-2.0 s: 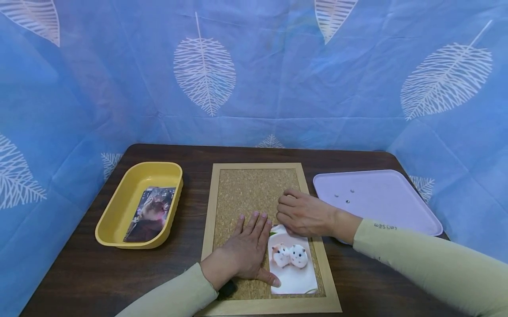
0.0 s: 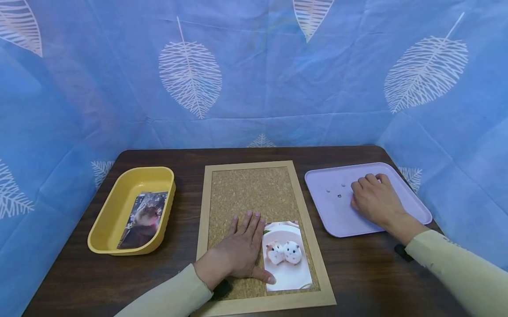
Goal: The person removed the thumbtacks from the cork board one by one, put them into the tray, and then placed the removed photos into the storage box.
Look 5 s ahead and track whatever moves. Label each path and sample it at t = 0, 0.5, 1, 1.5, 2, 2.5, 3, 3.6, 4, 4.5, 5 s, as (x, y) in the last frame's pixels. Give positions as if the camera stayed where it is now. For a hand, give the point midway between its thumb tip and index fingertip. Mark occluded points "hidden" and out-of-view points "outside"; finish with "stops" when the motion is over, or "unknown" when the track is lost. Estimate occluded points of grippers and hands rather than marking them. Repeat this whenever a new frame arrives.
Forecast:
photo of two white hamsters: (286, 254) (286, 254) (286, 254) (286, 254) (286, 254) (286, 254) (286, 254) (286, 254) (284, 253) (282, 253) (262, 233)
right hand: (363, 193) (363, 197) (347, 197) (307, 224) (299, 240) (299, 241) unknown

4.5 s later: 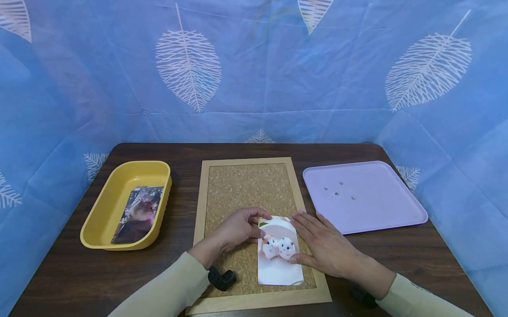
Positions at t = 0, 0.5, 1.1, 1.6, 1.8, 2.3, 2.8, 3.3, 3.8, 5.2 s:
photo of two white hamsters: (279, 250) (259, 230) (244, 219) (227, 213) (215, 212) (169, 202) (132, 195) (121, 200) (125, 203) (132, 208)
left hand: (274, 226) (255, 209) (239, 200) (222, 193) (212, 190) (169, 181) (132, 173) (125, 177) (129, 182) (139, 188)

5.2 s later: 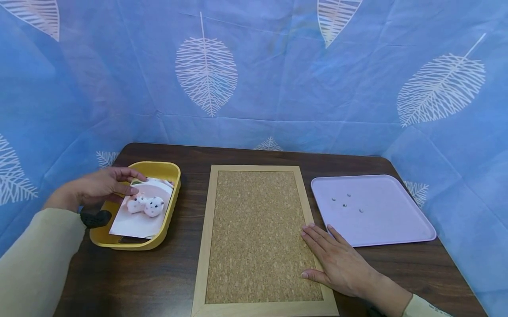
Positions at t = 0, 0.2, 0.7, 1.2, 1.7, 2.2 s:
left hand: (150, 188) (152, 190) (152, 192) (152, 194) (143, 198) (149, 191)

